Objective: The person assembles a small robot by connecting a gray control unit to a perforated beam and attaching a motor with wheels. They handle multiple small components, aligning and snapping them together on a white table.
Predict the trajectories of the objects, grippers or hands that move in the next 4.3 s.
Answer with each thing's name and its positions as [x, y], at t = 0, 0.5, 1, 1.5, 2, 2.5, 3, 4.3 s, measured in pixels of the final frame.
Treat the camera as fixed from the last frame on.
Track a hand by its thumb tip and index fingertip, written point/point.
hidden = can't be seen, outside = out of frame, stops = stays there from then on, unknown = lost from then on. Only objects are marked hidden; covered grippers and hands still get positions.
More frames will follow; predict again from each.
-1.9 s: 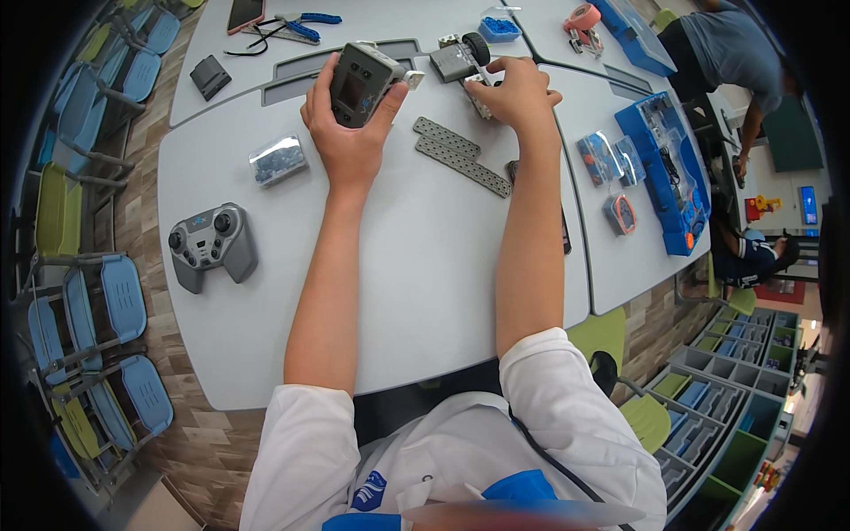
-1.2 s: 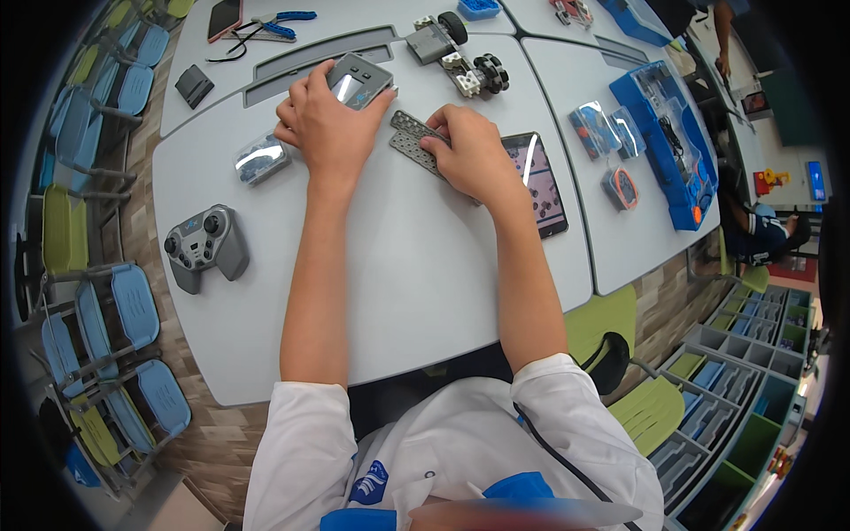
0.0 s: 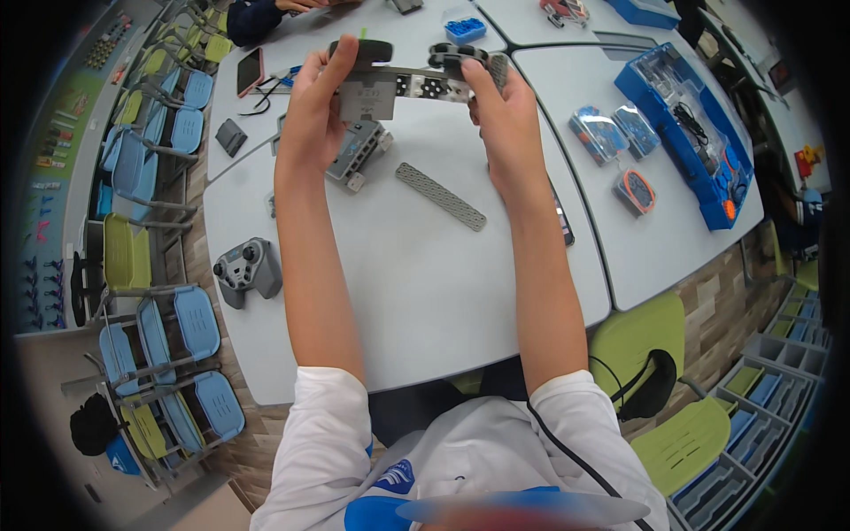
short gray perforated beam: [498, 72] [415, 56] [393, 60] [397, 55] [417, 45] [424, 49] [443, 55] [447, 112]
motor and wheels assembly: [402, 80] [258, 80] [258, 81] [258, 79] [233, 88] [242, 72] [241, 51] [241, 51]
left hand: [347, 44]/[355, 54] [227, 86]/[239, 70] [224, 89]/[237, 70] [228, 83]/[236, 65] [199, 103]/[215, 80] [209, 89]/[229, 76] [270, 63]/[291, 66] [300, 526]/[306, 517]
right hand: [467, 63]/[461, 67] [406, 21]/[384, 16] [375, 26]/[349, 26] [370, 25]/[351, 19] [402, 13]/[389, 6] [413, 17]/[400, 12] [432, 27]/[422, 20] [440, 118]/[448, 104]

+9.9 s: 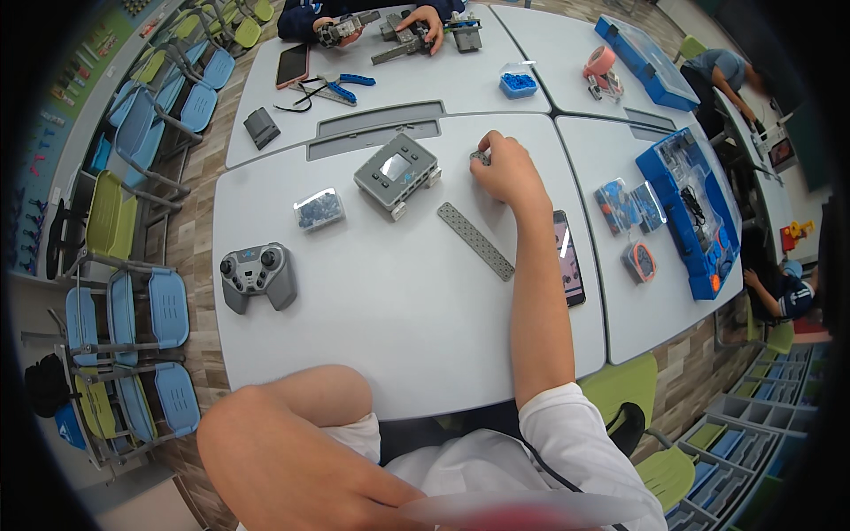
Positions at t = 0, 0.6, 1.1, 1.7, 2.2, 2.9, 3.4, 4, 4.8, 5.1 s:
short gray perforated beam: [481, 158] [481, 158] [481, 158] [481, 158] [489, 159] [413, 202] [334, 253] [257, 401] [287, 313] [328, 134]
left hand: outside outside outside outside outside/[345, 523] [377, 151]/[366, 131] [337, 133]/[318, 142] [307, 371]/[273, 345] [292, 319]/[285, 306] [341, 136]/[344, 112]
right hand: [477, 163]/[488, 149] [478, 166]/[488, 149] [478, 165]/[488, 149] [478, 164]/[488, 149] [482, 161]/[488, 144] [450, 95]/[451, 82] [410, 94]/[411, 88] [419, 112]/[414, 108] [398, 73]/[398, 65] [369, 98]/[366, 80]

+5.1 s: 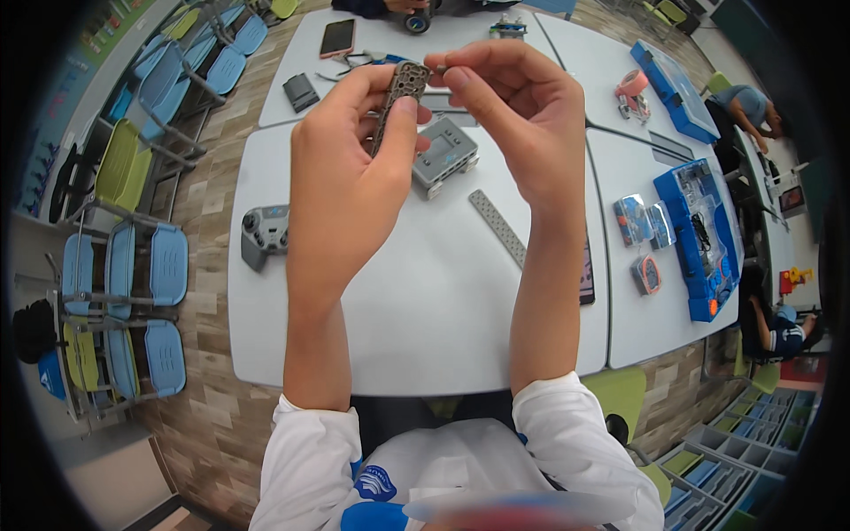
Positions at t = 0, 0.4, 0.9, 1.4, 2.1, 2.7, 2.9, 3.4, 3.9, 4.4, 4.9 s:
gray robot control unit with screen: [442, 151] [442, 151] [442, 151] [442, 151] [442, 151] [442, 151] [442, 151] [442, 151] [427, 151] [492, 144] [496, 139]
short gray perforated beam: [400, 101] [408, 92] [417, 80] [418, 78] [419, 72] [421, 72] [420, 74] [391, 101] [349, 87] [285, 90] [295, 78]
left hand: [415, 104]/[416, 84] [417, 100]/[421, 78] [406, 105]/[412, 81] [404, 100]/[409, 79] [408, 93]/[417, 69] [402, 98]/[416, 72] [399, 99]/[413, 74] [375, 114]/[385, 99] [362, 84]/[366, 75] [271, 71]/[284, 58] [280, 69]/[291, 56]
right hand: [451, 75]/[448, 59] [435, 73]/[439, 60] [429, 75]/[434, 61] [434, 74]/[438, 62] [445, 63]/[444, 54] [438, 71]/[437, 54] [438, 74]/[437, 57] [400, 95]/[398, 74] [411, 173]/[444, 108] [494, 142]/[519, 105] [453, 107]/[457, 102]

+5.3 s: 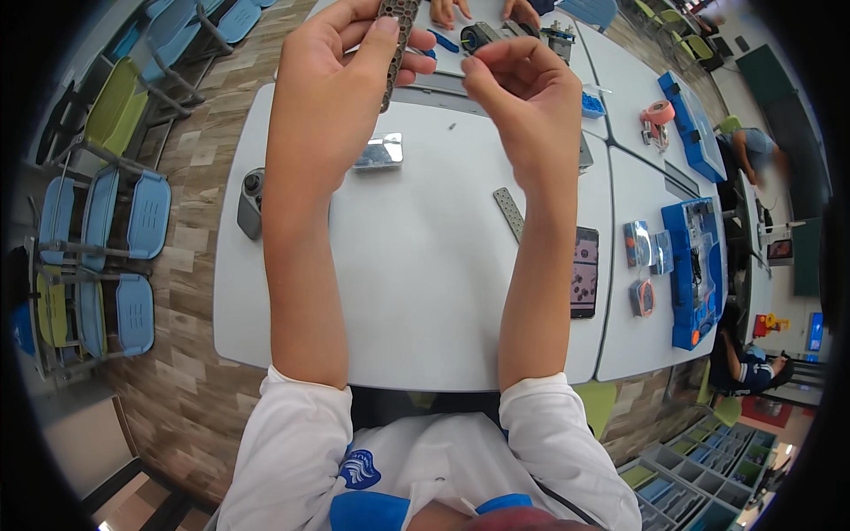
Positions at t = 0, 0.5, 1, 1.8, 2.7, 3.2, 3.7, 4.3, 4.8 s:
short gray perforated beam: [394, 40] [420, 39] [464, 46] [436, 104] [415, 31] [393, 15] [405, 14] [421, 13] [410, 16]
left hand: [397, 18]/[404, 8] [418, 14]/outside [464, 49]/[465, 23] [430, 92]/[449, 87] [411, 15]/[395, 10] [400, 8]/outside [404, 5]/outside [432, 14]/[402, 2] [425, 11]/[383, 1]
right hand: [472, 65]/[474, 63] [469, 53]/[471, 38] [487, 43]/[496, 32] [457, 91]/[444, 74] [442, 114]/[453, 113] [443, 112]/[450, 112] [457, 49]/[461, 26] [441, 70]/[443, 63] [433, 73]/[443, 50]

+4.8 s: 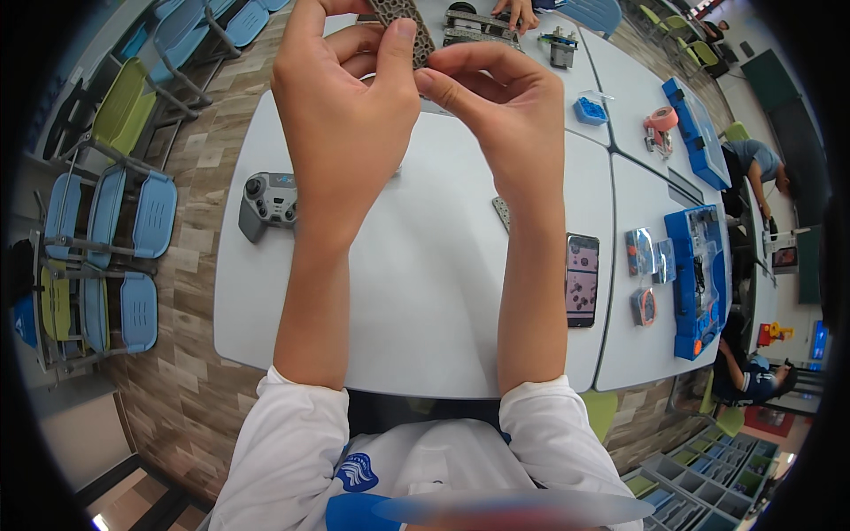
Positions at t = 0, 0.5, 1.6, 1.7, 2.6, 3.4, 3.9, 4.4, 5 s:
short gray perforated beam: [402, 24] [426, 45] hidden hidden [377, 15] [361, 10] [243, 19] [188, 35] [153, 47]
left hand: [416, 18]/[376, 9] [416, 26]/[403, 7] [380, 12]/[382, 7] [382, 15]/[384, 9] [387, 12]/[371, 8] [375, 19]/[345, 2] [250, 33]/[200, 26] [194, 61]/[135, 59] [162, 67]/[128, 70]
right hand: [426, 80]/[436, 57] [409, 76]/[423, 50] [444, 110]/[453, 111] [442, 110]/[452, 112] [449, 25]/[446, 10] [410, 41]/[406, 32] [312, 82]/[317, 67] [309, 95]/[304, 90] [308, 118]/[287, 110]

